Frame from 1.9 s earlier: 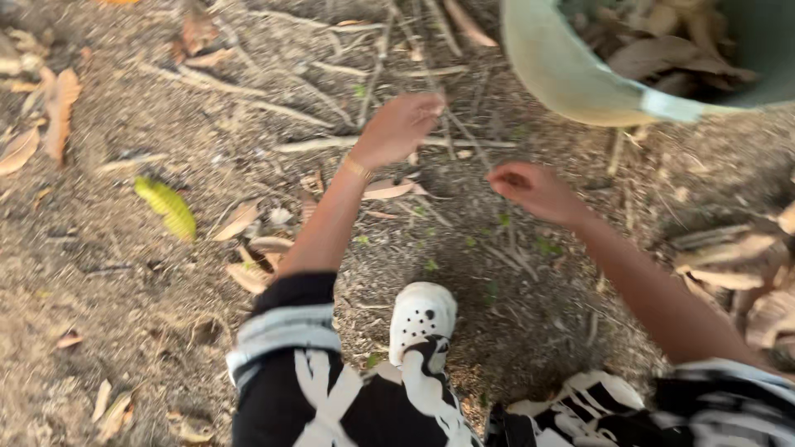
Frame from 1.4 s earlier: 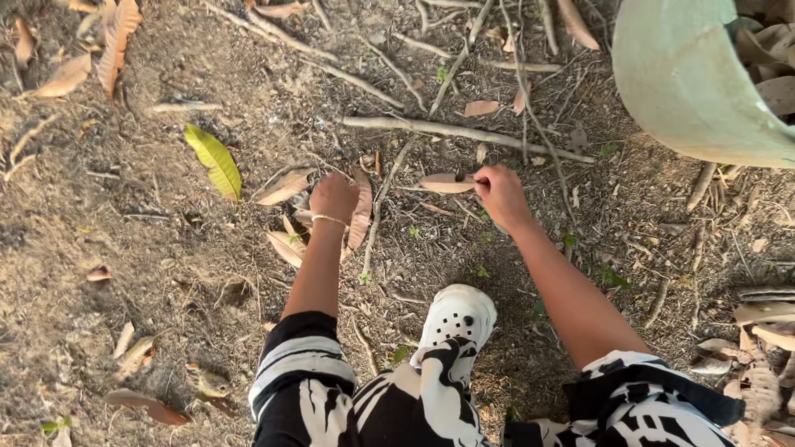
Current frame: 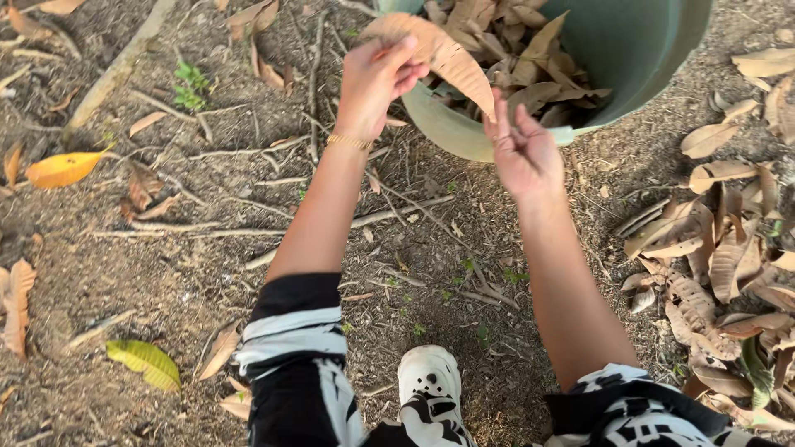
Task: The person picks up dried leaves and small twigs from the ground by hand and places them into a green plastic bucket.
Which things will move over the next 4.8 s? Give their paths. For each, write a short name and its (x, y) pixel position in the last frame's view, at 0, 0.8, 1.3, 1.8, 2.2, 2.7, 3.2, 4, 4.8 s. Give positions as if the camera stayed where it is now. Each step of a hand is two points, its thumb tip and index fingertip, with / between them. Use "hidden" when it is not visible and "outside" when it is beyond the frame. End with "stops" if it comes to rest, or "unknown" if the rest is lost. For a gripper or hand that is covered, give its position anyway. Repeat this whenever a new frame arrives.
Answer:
narrow pinkish-brown leaf: (380, 114) (380, 114) (375, 114) (376, 126) (371, 145) (405, 62) hidden hidden hidden
small tan leaf piece: (353, 200) (353, 200) (353, 200) (353, 200) (353, 200) (353, 200) (354, 198) (357, 195) (333, 199)
pale crumpled leaf scrap: hidden hidden hidden hidden hidden (382, 89) (320, 156) (320, 156) (319, 164)
left hand: (408, 41)/(409, 53) (339, 117)/(346, 130) (350, 157)/(333, 140) (341, 146)/(333, 140) (324, 161)/(326, 161) (376, 101)/(377, 100) (436, 73)/(422, 20) (348, 203)/(346, 201) (335, 201)/(331, 207)
right hand: (520, 108)/(500, 99) (402, 171)/(405, 164) (394, 149)/(394, 131) (393, 163)/(394, 143) (389, 179)/(392, 160) (422, 163)/(430, 115) (452, 168)/(447, 141) (388, 170)/(393, 174) (325, 167)/(331, 165)

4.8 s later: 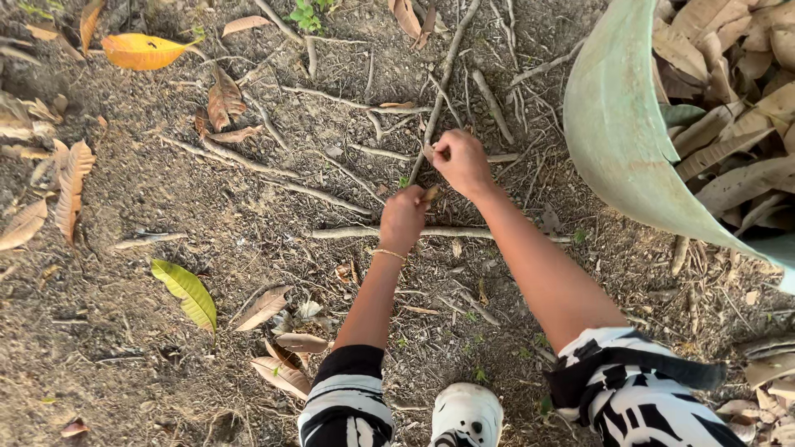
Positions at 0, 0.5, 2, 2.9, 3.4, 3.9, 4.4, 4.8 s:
green plastic bucket: (686, 124) (686, 124) (686, 124) (686, 124) (732, 53) outside outside outside
small tan leaf piece: (430, 195) (646, 91) hidden hidden hidden hidden hidden hidden
pale crumpled leaf scrap: (430, 151) (690, 154) hidden hidden hidden hidden hidden hidden
long yellowish folded leaf: hidden hidden hidden hidden outside outside (756, 355) (742, 345)
left hand: (430, 196)/(422, 201) (626, 123)/(627, 103) (393, 125)/(397, 104) (731, 250)/(793, 196) outside outside (750, 379)/(716, 383) (728, 368)/(718, 370)
right hand: (433, 154)/(440, 154) (688, 158)/(675, 135) (468, 180)/(452, 147) outside outside outside outside outside

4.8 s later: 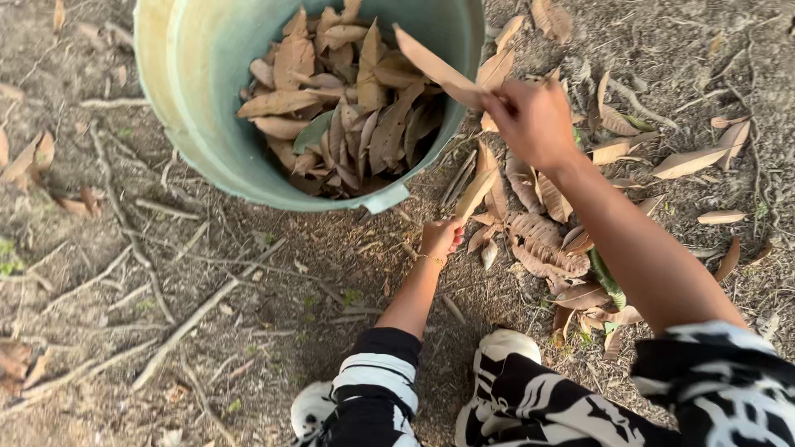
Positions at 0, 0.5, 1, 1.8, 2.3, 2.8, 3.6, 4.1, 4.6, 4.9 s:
long yellowish folded leaf: (477, 192) (495, 177) (360, 124) (319, 120) (319, 120) (319, 120) (319, 120) hidden hidden hidden
large dried leaf with holes: (544, 245) (544, 245) (544, 245) (539, 244) (502, 221) (486, 196) (481, 81) (305, 86) (321, 114) (321, 114)
long brown dried leaf: (522, 183) (522, 183) (516, 169) (509, 154) (503, 163) (476, 70) (370, 120) hidden hidden hidden
torn orange leaf piece: hidden hidden hidden hidden hidden hidden hidden (440, 205) (445, 191) (508, 153)
left hand: (463, 220)/(463, 225) (467, 227)/(474, 240) (412, 169)/(425, 157) (462, 228)/(465, 212) (430, 240)/(433, 230) (417, 256)/(418, 250) (418, 235)/(425, 227) (337, 181)/(336, 161) (379, 244)/(385, 238) (379, 237)/(372, 213)
right hand: (488, 99)/(494, 109) (572, 118)/(559, 117) (491, 189)/(487, 182) (515, 149)/(508, 160) (510, 173)/(513, 169) (490, 94)/(498, 82) (612, 91)/(611, 93) (503, 200)/(500, 191) (498, 204)/(495, 202) (544, 165)/(547, 168)

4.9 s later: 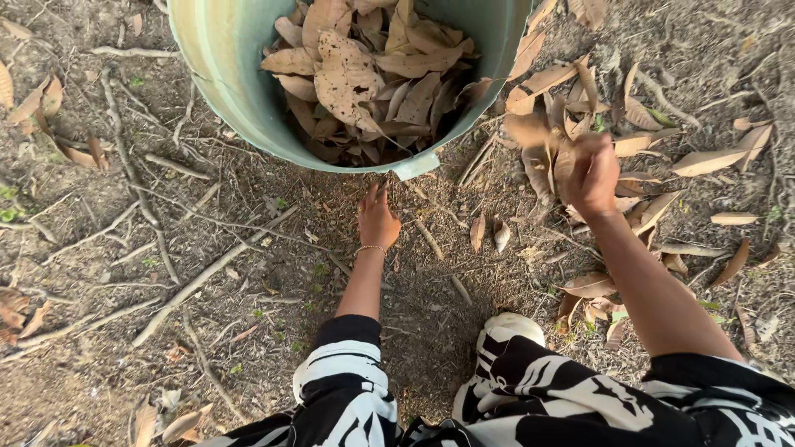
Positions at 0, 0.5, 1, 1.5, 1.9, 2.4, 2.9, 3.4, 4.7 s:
torn orange leaf piece: (534, 134) (523, 95) hidden hidden hidden hidden hidden hidden hidden
small dark twig scrap: hidden (462, 227) (399, 91) hidden hidden hidden hidden hidden hidden
curved brown dried leaf: (538, 174) (538, 174) (538, 174) (556, 142) (599, 65) (420, 76) (420, 76) (420, 76) hidden
wide pointed brown leaf: (582, 159) (582, 159) (582, 159) (582, 159) (582, 159) (582, 159) (582, 159) (570, 159) (453, 35)
small brown dried leaf: hidden hidden hidden hidden hidden hidden hidden (598, 167) (568, 80)
left hand: (390, 214)/(385, 189) (441, 244)/(445, 247) (434, 147)/(406, 97) (433, 143)/(368, 107) (413, 138)/(406, 141) (491, 176)/(489, 162) (544, 188)/(547, 167) (544, 178)/(536, 152) (443, 154)/(425, 96)
right hand: (569, 148)/(572, 151) (546, 83)/(545, 73) (549, 196)/(541, 186) (556, 181)/(556, 171) (628, 110)/(611, 94) (551, 75)/(559, 34) (597, 185)/(602, 181) (573, 184)/(581, 185) (586, 60)/(576, 63)

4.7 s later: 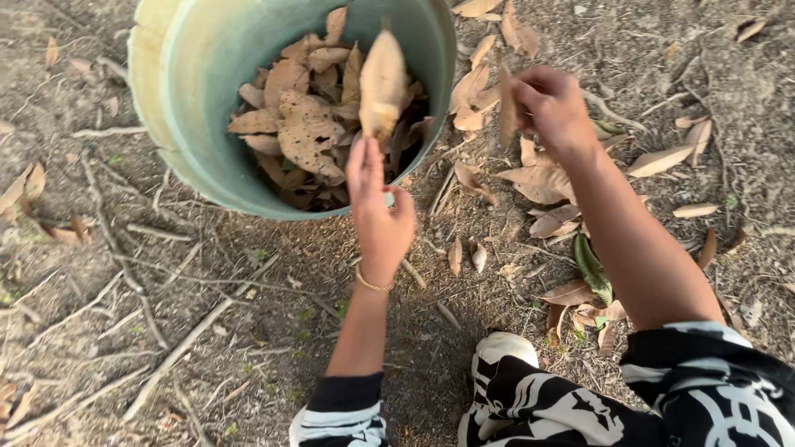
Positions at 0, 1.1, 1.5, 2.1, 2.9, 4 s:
wide pointed brown leaf: (383, 84) (339, 131) (339, 131) hidden hidden hidden
curled tan leaf piece: (470, 178) (471, 173) (438, 36) hidden hidden hidden
broad wavy ribbed leaf: (540, 184) (540, 184) (540, 184) (540, 184) (574, 171) (360, 58)
left hand: (400, 188)/(372, 138) (409, 204)/(406, 178) (403, 193)/(400, 169) (412, 148)/(408, 150) (430, 150)/(445, 112) (495, 210)/(503, 191)
right hand: (517, 87)/(510, 91) (486, 214)/(485, 202) (479, 102)/(472, 88) (535, 207)/(547, 181) (580, 188)/(601, 156) (469, 34)/(471, 34)

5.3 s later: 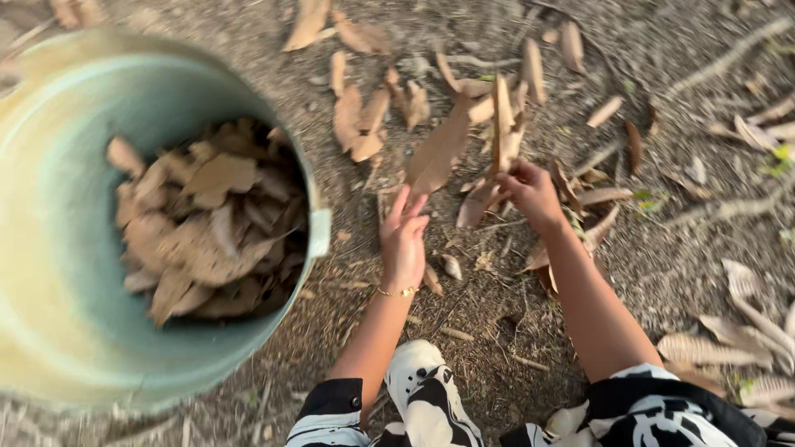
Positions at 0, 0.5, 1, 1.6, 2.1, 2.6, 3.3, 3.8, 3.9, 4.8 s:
flat brown dried leaf: (440, 149) (209, 199) hidden hidden hidden hidden hidden hidden hidden hidden
long rolled tan leaf: (502, 124) (264, 125) hidden hidden hidden hidden hidden hidden hidden hidden
pinkish-brown leaf with stem: (477, 202) (477, 202) (477, 202) (486, 201) (454, 178) (234, 188) (241, 161) stops
small narrow tan leaf: hidden hidden hidden (508, 198) (506, 176) (400, 138) hidden hidden hidden hidden
small pale rolled leaf: hidden hidden hidden hidden hidden (473, 184) (473, 184) (477, 173) (484, 172) (164, 256)
bent orange-tan leaf: (370, 124) (370, 124) (370, 124) (370, 124) (370, 124) (370, 124) (370, 124) (379, 123) (382, 121) (374, 220)
left hand: (421, 221)/(404, 192) (290, 256)/(250, 228) (428, 233)/(435, 219) (475, 214)/(464, 208) (458, 189)/(449, 205) (244, 231)/(253, 210) (389, 199)/(385, 181) (366, 149)/(354, 146) (373, 153)/(359, 149) (380, 264)/(378, 255)
right hand: (501, 178)/(495, 176) (317, 199)/(317, 184) (473, 168)/(469, 174) (505, 206)/(511, 216) (508, 182)/(505, 185) (403, 154)/(407, 159) (484, 153)/(485, 141) (506, 172)/(499, 164) (511, 174)/(506, 164) (263, 151)/(247, 141)

